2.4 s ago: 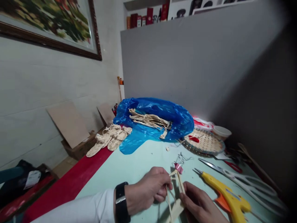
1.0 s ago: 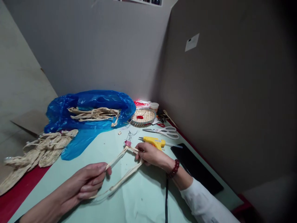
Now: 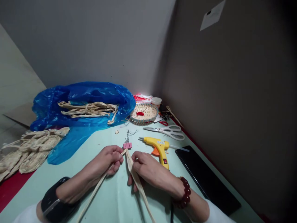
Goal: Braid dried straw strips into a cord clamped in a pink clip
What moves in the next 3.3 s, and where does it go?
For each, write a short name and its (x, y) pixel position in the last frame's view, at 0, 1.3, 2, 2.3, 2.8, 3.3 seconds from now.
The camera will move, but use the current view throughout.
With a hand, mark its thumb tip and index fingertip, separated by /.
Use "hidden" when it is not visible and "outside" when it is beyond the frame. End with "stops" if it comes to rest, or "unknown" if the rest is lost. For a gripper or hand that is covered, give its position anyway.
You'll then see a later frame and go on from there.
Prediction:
dried straw strips for a braided cord: (129, 162) (130, 168) (130, 171) (131, 168) (131, 164) (127, 167)
left hand: (128, 155)/(124, 155) (131, 155)/(125, 160) (130, 160)/(129, 160) (132, 158)/(131, 160) (134, 155)/(135, 159) (130, 161)/(133, 162)
right hand: (134, 169)/(132, 168) (130, 158)/(132, 164) (132, 160)/(131, 163) (132, 158)/(132, 161) (132, 152)/(132, 161) (131, 159)/(124, 151)

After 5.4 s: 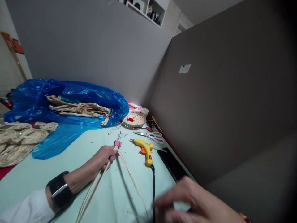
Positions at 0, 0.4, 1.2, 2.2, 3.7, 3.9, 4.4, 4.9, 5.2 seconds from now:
dried straw strips for a braided cord: (114, 159) (110, 162) (116, 157) (124, 161) (111, 160) (116, 157) (115, 159) (116, 161) (115, 170)
left hand: (121, 150)/(116, 155) (121, 151)/(118, 156) (118, 150)/(114, 159) (119, 149)/(117, 156) (122, 149)/(115, 151) (122, 150)/(115, 151) (121, 150)/(117, 153) (117, 150)/(114, 158) (119, 152)/(120, 162)
right hand: (161, 190)/(153, 189) (115, 149)/(115, 155) (122, 147)/(123, 153) (122, 150)/(118, 154) (118, 160)/(114, 159) (122, 146)/(122, 152) (121, 148)/(121, 154) (121, 150)/(122, 154) (123, 150)/(122, 154)

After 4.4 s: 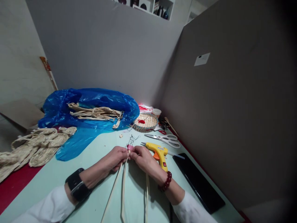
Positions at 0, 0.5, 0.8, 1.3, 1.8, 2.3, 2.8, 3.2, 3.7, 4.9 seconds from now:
dried straw strips for a braided cord: (126, 165) (127, 167) (126, 176) (128, 161) (129, 161) (131, 161) (130, 161) (131, 162) (131, 165) (124, 170)
left hand: (132, 155)/(127, 158) (128, 155)/(125, 164) (129, 157)/(131, 168) (132, 166)/(134, 168) (130, 155)/(130, 158) (135, 158)/(132, 161) (134, 159)/(132, 159) (134, 157)/(133, 157) (133, 155)/(132, 155) (135, 156)/(129, 161)

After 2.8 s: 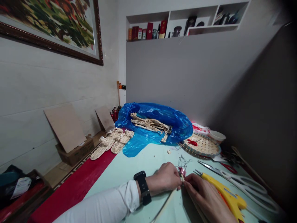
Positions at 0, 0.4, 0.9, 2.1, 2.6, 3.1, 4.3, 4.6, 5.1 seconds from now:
dried straw strips for a braided cord: (182, 185) (183, 186) (182, 190) (177, 191) (184, 196) (188, 204) (186, 189) (183, 184) (181, 190)
left hand: (185, 184)/(182, 183) (186, 182)/(183, 181) (185, 179)/(182, 178) (192, 182)/(182, 185) (188, 185)/(184, 197) (191, 190)/(186, 200) (190, 185)/(183, 188) (192, 181)/(179, 182) (194, 184)/(182, 184)
right hand: (184, 181)/(187, 189) (184, 180)/(188, 190) (192, 182)/(191, 189) (185, 180)/(185, 189) (188, 184)/(186, 187) (187, 183)/(184, 186) (196, 189)/(195, 198) (184, 200)/(181, 199) (186, 181)/(184, 189)

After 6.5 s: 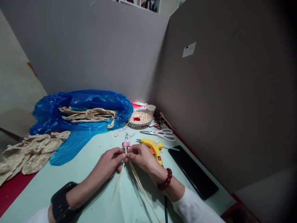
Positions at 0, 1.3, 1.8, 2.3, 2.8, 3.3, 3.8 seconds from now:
dried straw strips for a braided cord: (127, 162) (117, 168) (122, 167) (125, 169) (126, 162) stops
left hand: (127, 153)/(126, 161) (127, 158)/(120, 162) (128, 158)/(125, 165) (125, 161)/(124, 173) (128, 169)/(131, 176) (130, 155)/(126, 163) (130, 159)/(124, 165)
right hand: (129, 156)/(126, 160) (125, 170)/(126, 173) (125, 156)/(126, 167) (129, 159)/(132, 168) (126, 159)/(131, 167) (128, 159)/(124, 169) (133, 163)/(135, 172)

